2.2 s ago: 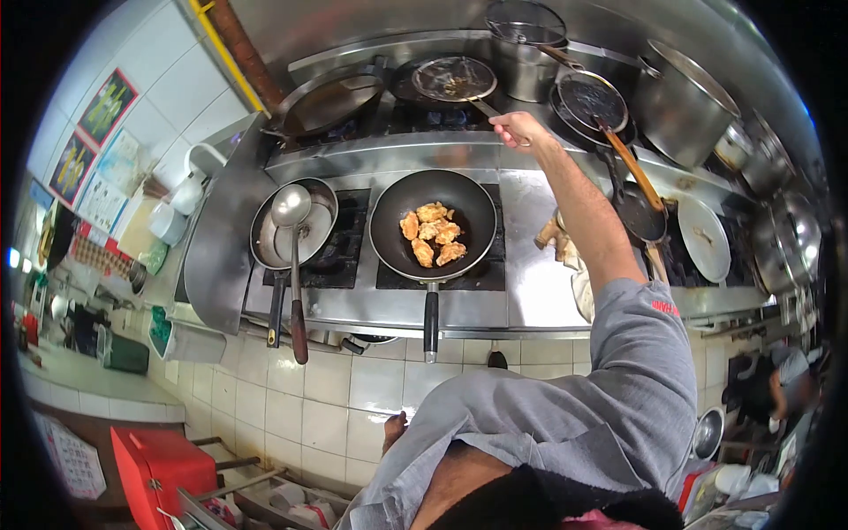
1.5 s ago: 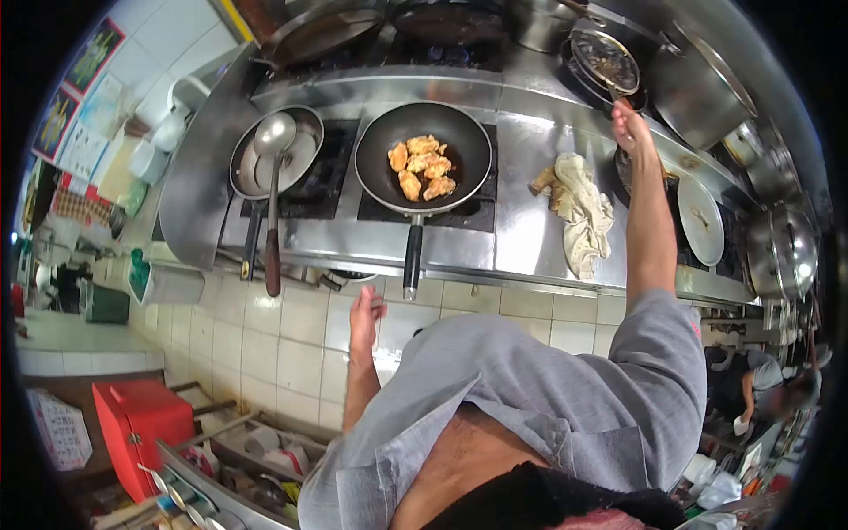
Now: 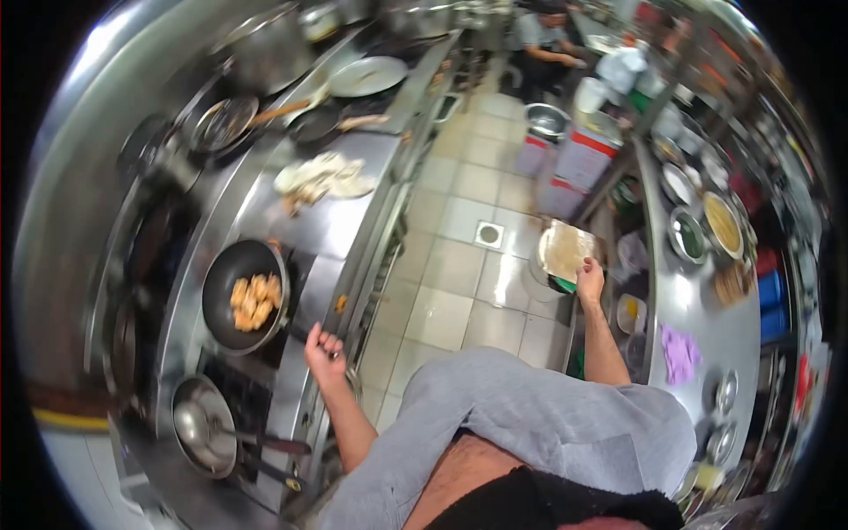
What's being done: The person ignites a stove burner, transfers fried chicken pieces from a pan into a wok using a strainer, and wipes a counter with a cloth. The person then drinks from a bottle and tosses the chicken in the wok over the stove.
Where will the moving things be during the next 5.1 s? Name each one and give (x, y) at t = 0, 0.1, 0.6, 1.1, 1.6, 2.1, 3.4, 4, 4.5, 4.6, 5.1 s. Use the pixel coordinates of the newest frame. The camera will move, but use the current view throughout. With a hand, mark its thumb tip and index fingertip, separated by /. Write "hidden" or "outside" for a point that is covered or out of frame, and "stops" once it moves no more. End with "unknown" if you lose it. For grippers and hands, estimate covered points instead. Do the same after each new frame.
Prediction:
black wok with chicken pieces: (246, 295) (246, 294) (246, 292) (244, 288) (247, 291) (253, 293) (240, 277) stops
left hand: (315, 325)/(316, 337) (311, 322)/(315, 335) (308, 327)/(312, 337) (302, 330)/(307, 341) (310, 324)/(313, 337) (318, 329)/(315, 344) (304, 327)/(304, 335) (331, 336)/(340, 335) (624, 446)/(639, 438) (669, 434)/(682, 430) (758, 303)/(757, 300)
right hand: (580, 269)/(584, 260) (603, 285)/(609, 274) (644, 352)/(661, 337) (641, 377)/(662, 348) (643, 377)/(662, 347) (641, 373)/(657, 343) (643, 375)/(659, 344) (643, 371)/(659, 344) (646, 373)/(662, 344) (646, 373)/(663, 344) (674, 344)/(691, 344)

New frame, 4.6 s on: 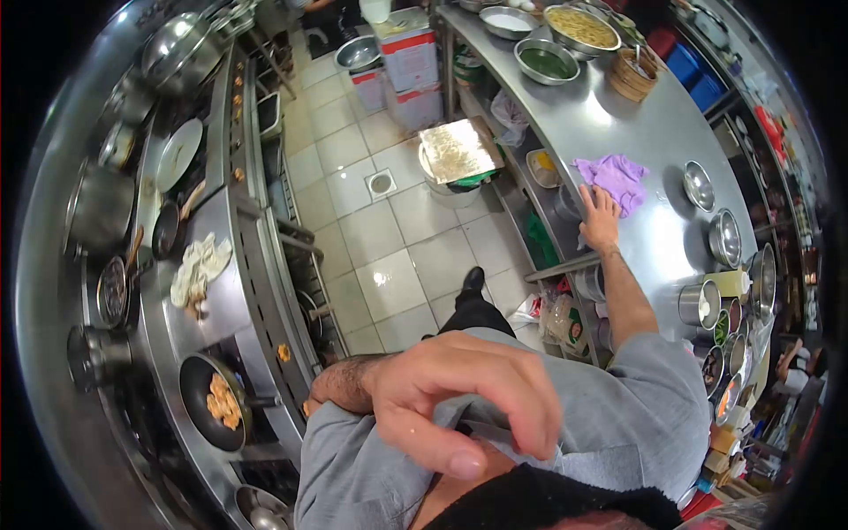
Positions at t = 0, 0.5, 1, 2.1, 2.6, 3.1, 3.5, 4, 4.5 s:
purple cloth: (613, 180) (613, 175) (578, 126) (573, 132) (573, 127) (569, 121) hidden hidden hidden
black bottle with steel rim: hidden hidden hidden hidden (456, 67) (466, 1) outside outside hidden
left hand: (481, 463)/(523, 440) (634, 86)/(634, 82) (489, 79)/(486, 73) (489, 96)/(478, 85) (468, 72)/(451, 61) (482, 14)/outside outside outside unknown
right hand: (588, 224)/(586, 186) (600, 177)/(620, 165) (545, 127)/(571, 107) (540, 126)/(557, 111) (541, 125)/(560, 105) (539, 125)/(560, 99) (539, 123)/(561, 98) unknown

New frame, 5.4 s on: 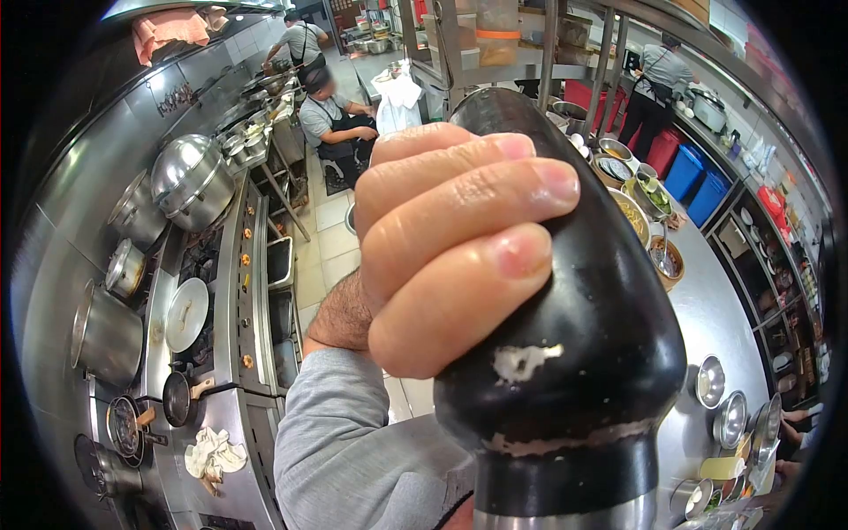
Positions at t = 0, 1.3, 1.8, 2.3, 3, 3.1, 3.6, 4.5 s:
purple cloth: hidden (585, 358) (590, 362) (591, 363) (626, 344) (646, 332) (706, 325) (641, 401)
black bottle with steel rim: (556, 311) (423, 224) (473, 277) hidden hidden hidden hidden hidden
left hand: (581, 293)/(551, 225) (452, 240)/(418, 205) (482, 289)/(468, 269) (505, 284)/(502, 278) (511, 285)/(509, 276) (511, 285)/(508, 275) (487, 329)/(478, 313) (459, 368)/(454, 364)

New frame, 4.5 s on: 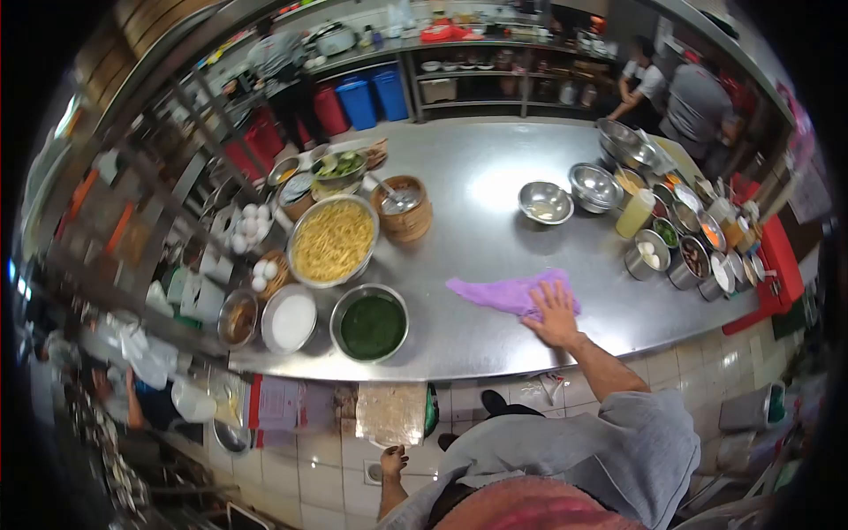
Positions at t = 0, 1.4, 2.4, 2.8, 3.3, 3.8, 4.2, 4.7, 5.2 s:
purple cloth: (519, 294) hidden (509, 361) stops
left hand: (402, 445)/(398, 445) outside outside outside outside outside outside outside outside
right hand: (523, 322)/(532, 291) (459, 359)/(453, 340) (504, 383)/(482, 366) (508, 372)/(484, 363) (504, 363)/(480, 353) (514, 388)/(504, 385) (514, 375)/(488, 367) (511, 371)/(486, 363) (506, 376)/(494, 372)

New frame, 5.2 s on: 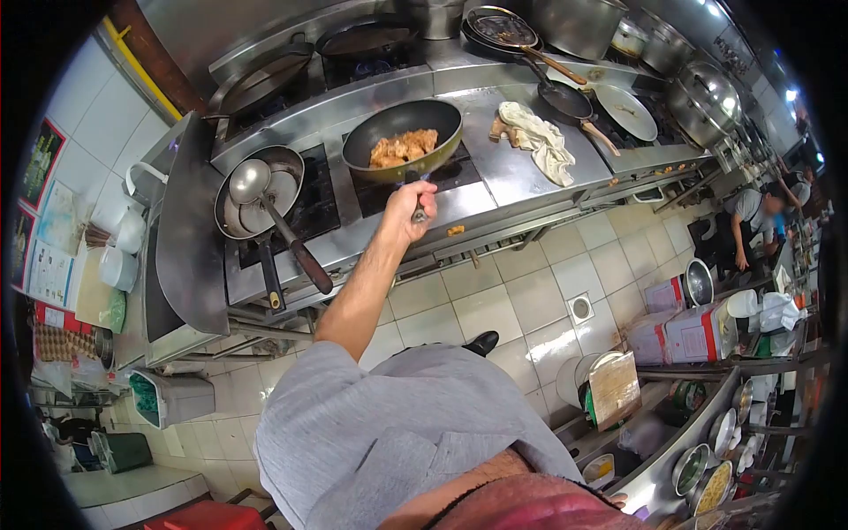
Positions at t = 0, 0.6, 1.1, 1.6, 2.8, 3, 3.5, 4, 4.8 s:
black wok with chicken pieces: (403, 139) (399, 135) (396, 131) (402, 150) (396, 129) (405, 162) (410, 157) (405, 162) (398, 150)
left hand: (435, 189)/(425, 194) (434, 206)/(429, 211) (437, 203)/(432, 208) (448, 219)/(442, 225) (430, 202)/(425, 205) (444, 227)/(439, 233) (446, 244)/(437, 244) (452, 230)/(447, 239) (445, 223)/(441, 229)

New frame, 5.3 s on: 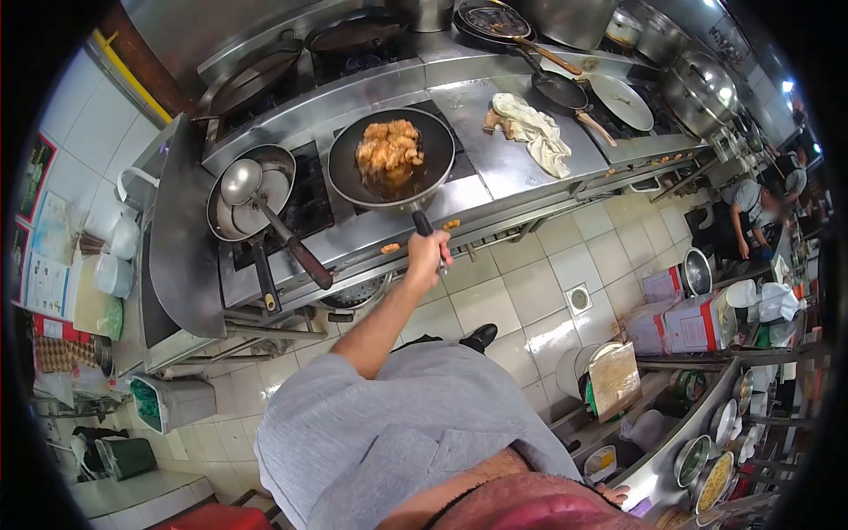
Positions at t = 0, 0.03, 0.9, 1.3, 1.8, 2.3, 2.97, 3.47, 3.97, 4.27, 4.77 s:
black wok with chicken pieces: (391, 158) (393, 159) (388, 124) (391, 125) (386, 123) (388, 136) (397, 154) (400, 133) stops
left hand: (444, 227)/(441, 237) (446, 233)/(443, 242) (429, 196)/(425, 202) (424, 201)/(421, 204) (424, 196)/(421, 202) (429, 209)/(425, 217) (434, 241)/(425, 242) (438, 208)/(432, 211) (501, 448)/(520, 445) (520, 449)/(520, 446) (340, 413)/(339, 410)
right hand: (601, 488)/(629, 488) (602, 487)/(629, 488) (607, 474)/(633, 487) (603, 488)/(630, 488) (603, 490)/(628, 487) (602, 489)/(628, 488) (612, 488)/(632, 487) (615, 392)/(625, 387) (531, 288)/(531, 277) (510, 287)/(507, 277) (459, 303)/(461, 294)

